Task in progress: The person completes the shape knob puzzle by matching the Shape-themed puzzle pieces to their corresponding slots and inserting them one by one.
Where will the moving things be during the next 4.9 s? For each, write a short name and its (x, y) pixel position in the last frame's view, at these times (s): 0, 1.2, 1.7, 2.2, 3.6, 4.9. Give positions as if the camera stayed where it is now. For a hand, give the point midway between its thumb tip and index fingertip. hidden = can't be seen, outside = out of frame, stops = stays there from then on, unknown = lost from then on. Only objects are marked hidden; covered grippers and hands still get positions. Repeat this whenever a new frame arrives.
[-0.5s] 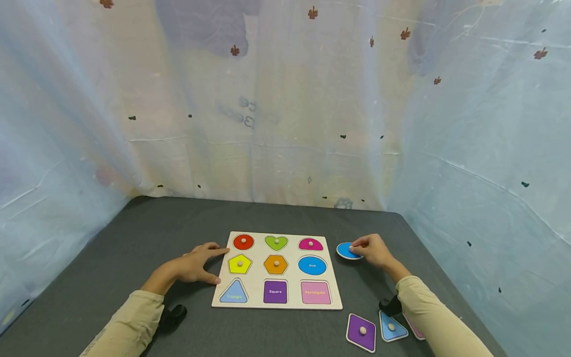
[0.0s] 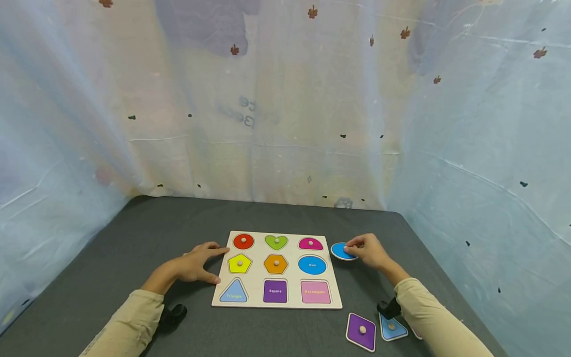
blue oval puzzle piece: (344, 251) (327, 258) (319, 260) (313, 263) stops
right hand: (342, 250) (325, 257) (317, 258) (311, 262) (313, 261) (337, 264)

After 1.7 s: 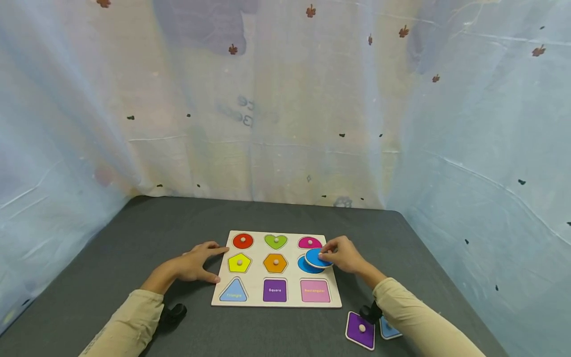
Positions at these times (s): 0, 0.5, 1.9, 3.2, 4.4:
right hand: (317, 257) (311, 261) (312, 260) (336, 263) (371, 293)

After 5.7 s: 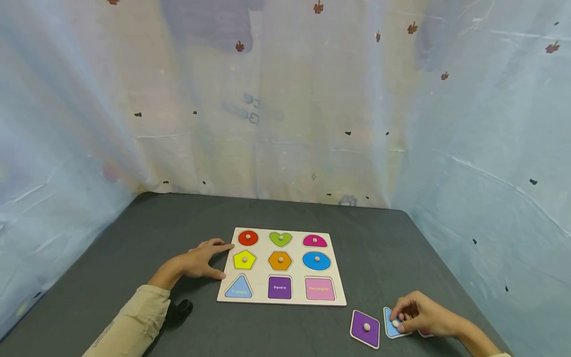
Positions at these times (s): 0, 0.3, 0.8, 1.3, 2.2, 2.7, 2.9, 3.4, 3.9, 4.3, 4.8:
light blue triangle puzzle piece: (395, 324) (394, 322) (391, 305) (378, 280) (347, 266) (331, 260) (324, 257) (311, 256) (301, 259) (293, 260) (284, 259)
right hand: (394, 327) (393, 326) (390, 307) (375, 284) (344, 270) (327, 264) (321, 261) (307, 259) (298, 261) (289, 262) (280, 262)

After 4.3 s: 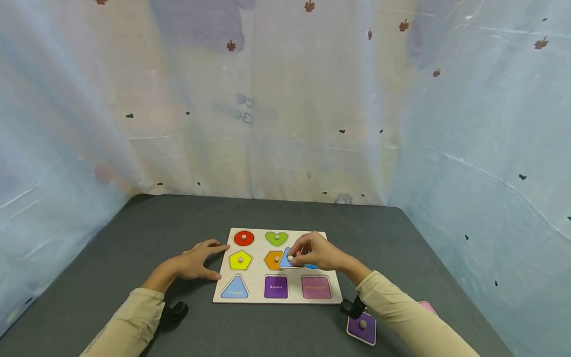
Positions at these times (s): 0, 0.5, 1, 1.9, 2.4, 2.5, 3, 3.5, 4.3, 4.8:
light blue triangle puzzle piece: (289, 260) (280, 259) (269, 262) (251, 276) (240, 285) (238, 286) stops
right hand: (285, 262) (276, 262) (265, 265) (246, 278) (235, 286) (233, 287) (229, 290) (229, 290) (230, 288) (246, 285)

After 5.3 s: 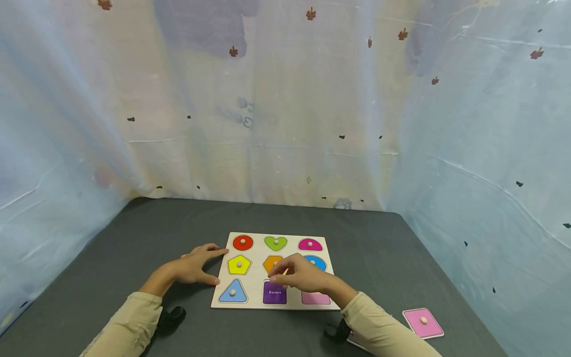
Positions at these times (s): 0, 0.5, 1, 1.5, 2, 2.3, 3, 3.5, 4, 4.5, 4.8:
purple square puzzle piece: (357, 342) (357, 342) (357, 342) (357, 342) (357, 342) (357, 342) (357, 342) (362, 332) (360, 331) (358, 314) (351, 305)
right hand: (266, 282) (286, 277) (309, 273) (324, 277) (335, 288) (341, 295) (354, 322) (358, 331) (358, 332) (355, 315) (349, 303)

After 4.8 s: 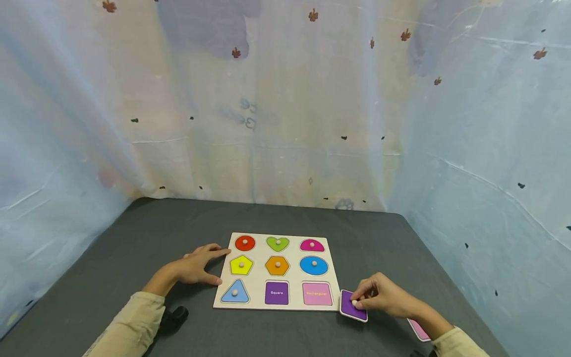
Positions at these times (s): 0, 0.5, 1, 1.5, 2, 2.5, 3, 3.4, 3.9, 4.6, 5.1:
purple square puzzle piece: (353, 305) (340, 295) (324, 286) (315, 281) (306, 276) (299, 276) (292, 275) (288, 278) (282, 283) (277, 292) (277, 292)
right hand: (351, 304) (335, 293) (320, 286) (310, 282) (301, 277) (295, 277) (288, 276) (283, 278) (277, 284) (271, 293) (272, 293)

